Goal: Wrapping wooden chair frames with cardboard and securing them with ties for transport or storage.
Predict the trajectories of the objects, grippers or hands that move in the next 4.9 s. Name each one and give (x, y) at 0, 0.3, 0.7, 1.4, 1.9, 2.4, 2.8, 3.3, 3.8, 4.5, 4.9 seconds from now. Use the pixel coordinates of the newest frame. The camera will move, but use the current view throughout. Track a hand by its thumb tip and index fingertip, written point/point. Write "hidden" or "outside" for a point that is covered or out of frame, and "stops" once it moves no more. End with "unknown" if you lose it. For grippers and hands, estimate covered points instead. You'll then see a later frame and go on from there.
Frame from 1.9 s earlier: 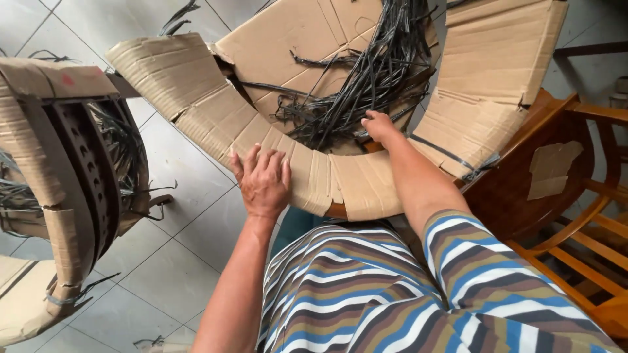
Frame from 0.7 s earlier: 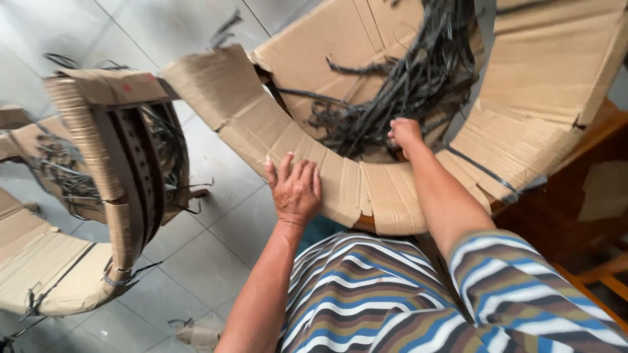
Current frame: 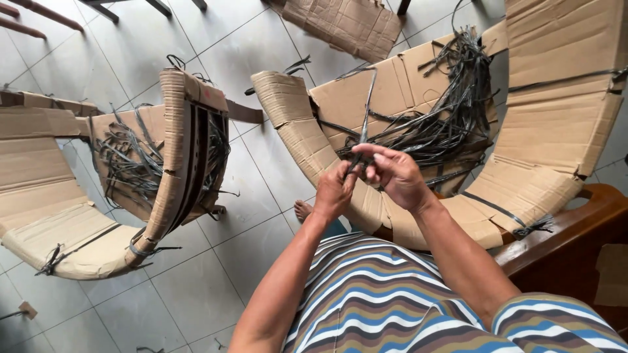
black plastic tie strip: (364, 132) (390, 134) (405, 132) (351, 185) (369, 195) (403, 141) (354, 139) (330, 138) (328, 110) (301, 96) (277, 111)
left hand: (358, 168)/(359, 172) (330, 173)/(334, 187) (301, 168)/(302, 184) (334, 187)/(330, 195) (346, 204)/(343, 206) (297, 166)/(307, 186) (288, 152)/(291, 153) (292, 135)/(290, 138) (286, 115)/(280, 118) (248, 108)/(252, 118) (279, 116)/(280, 105)
right hand: (377, 157)/(362, 144) (457, 118)/(451, 95) (490, 124)/(492, 103) (370, 184)/(365, 192) (402, 182)/(402, 190) (424, 139)/(420, 146) (363, 137)/(362, 139) (333, 141)/(332, 146) (339, 103)/(339, 113) (320, 100)/(318, 108) (279, 110)/(281, 117)

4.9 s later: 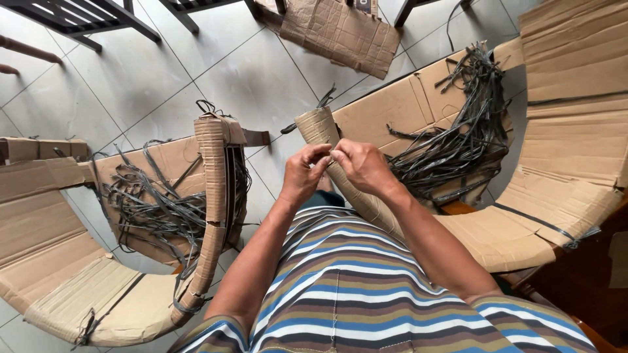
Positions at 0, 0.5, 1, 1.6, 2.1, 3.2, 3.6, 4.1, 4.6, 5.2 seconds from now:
black plastic tie strip: (331, 154) (308, 145) (316, 139) (314, 134) (307, 132) (316, 148) (313, 149) (325, 146) (324, 148) (328, 140)
left hand: (330, 157)/(330, 146) (321, 147)/(323, 149) (317, 138)/(319, 140) (316, 133)/(320, 143) (306, 125)/(310, 136) (313, 158)/(313, 163) (287, 156)/(289, 159) (320, 155)/(311, 148) (310, 154)/(313, 158) (330, 146)/(331, 140)
right hand: (337, 155)/(337, 160) (349, 124)/(345, 114) (327, 133)/(324, 137) (321, 141)/(310, 124) (315, 149)/(311, 148) (323, 140)/(323, 141) (329, 138)/(334, 141) (339, 134)/(344, 141) (346, 134)/(350, 143) (329, 126)/(326, 133)

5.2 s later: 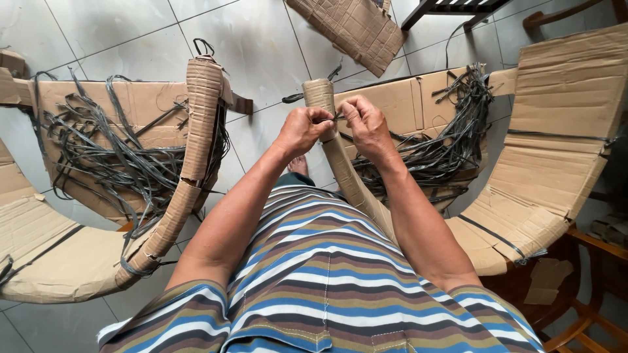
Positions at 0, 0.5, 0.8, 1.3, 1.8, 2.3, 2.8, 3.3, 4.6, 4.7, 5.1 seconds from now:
black plastic tie strip: (335, 119) (333, 118) (332, 118) (330, 118) (337, 118) (328, 119) (335, 115) (322, 115) stops
left hand: (332, 125)/(335, 120) (330, 125)/(332, 120) (328, 126)/(332, 121) (329, 126)/(330, 121) (333, 126)/(335, 123) (330, 127)/(333, 125) (329, 121)/(329, 122) (325, 115)/(325, 119) (317, 124)/(319, 105) (316, 124)/(317, 107) (320, 121)/(320, 122)
right hand: (343, 103)/(338, 109) (348, 113)/(344, 117) (336, 118)/(335, 115) (327, 122)/(327, 108) (361, 110)/(358, 103) (331, 116)/(334, 120) (357, 111)/(355, 109) (331, 124)/(326, 120) (328, 123)/(325, 120) stops

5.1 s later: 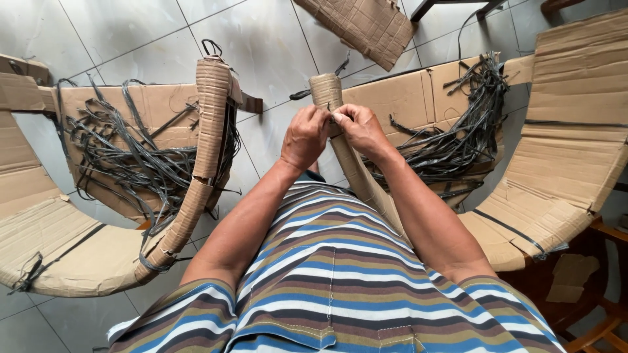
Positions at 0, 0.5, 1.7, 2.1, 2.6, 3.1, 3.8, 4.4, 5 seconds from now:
left hand: (328, 118)/(328, 119) (328, 122)/(325, 129) (308, 219)/(303, 218) (299, 239)/(301, 241) (312, 246)/(312, 245) (318, 279)/(317, 280) (359, 288)/(356, 286) (399, 217)/(363, 221) (390, 225)/(367, 227)
right hand: (335, 116)/(331, 119) (335, 119)/(332, 120) (385, 193)/(377, 186) (394, 207)/(387, 198) (399, 214)/(390, 204) (416, 234)/(411, 214) (447, 261)/(444, 243) (498, 258)/(489, 246) (459, 163)/(453, 156)

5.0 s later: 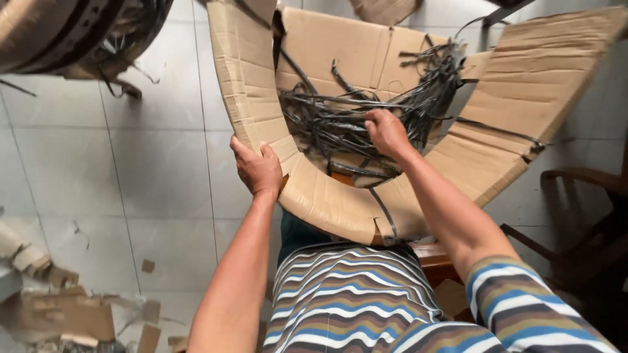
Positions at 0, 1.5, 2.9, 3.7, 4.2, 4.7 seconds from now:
black plastic tie strip: (359, 118) (398, 89) (277, 209) (309, 172) (337, 135) (296, 127)
left hand: (263, 148)/(236, 137) (265, 144)/(243, 135) (230, 240)/(230, 241) (244, 198)/(243, 201) (245, 182)/(245, 180) (251, 169)/(255, 170)
right hand: (366, 121)/(365, 113) (422, 90)/(421, 71) (316, 192)/(327, 164) (331, 176)/(330, 177) (350, 143)/(350, 142) (309, 134)/(307, 131)

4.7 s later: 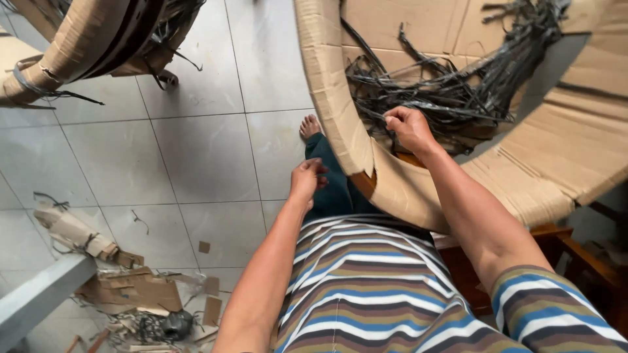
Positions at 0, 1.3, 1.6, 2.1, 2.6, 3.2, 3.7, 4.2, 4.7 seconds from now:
black plastic tie strip: (371, 114) (319, 135) (306, 140) (329, 165) (348, 175) (322, 148) (339, 154) (329, 145) (338, 133)
left hand: (319, 161)/(321, 161) (322, 133)/(327, 134) (303, 138)/(308, 144) (317, 160)/(324, 165) (355, 172)/(363, 163) (344, 148)/(350, 166) (341, 143)/(346, 152) (335, 133)/(338, 142) (330, 128)/(325, 128)
right hand: (387, 121)/(383, 116) (375, 126)/(377, 135) (382, 127)/(380, 139) (385, 172)/(384, 175) (354, 191)/(360, 188) (340, 159)/(338, 154) (371, 150)/(373, 146) (337, 164)/(343, 147) (340, 166)/(347, 169)

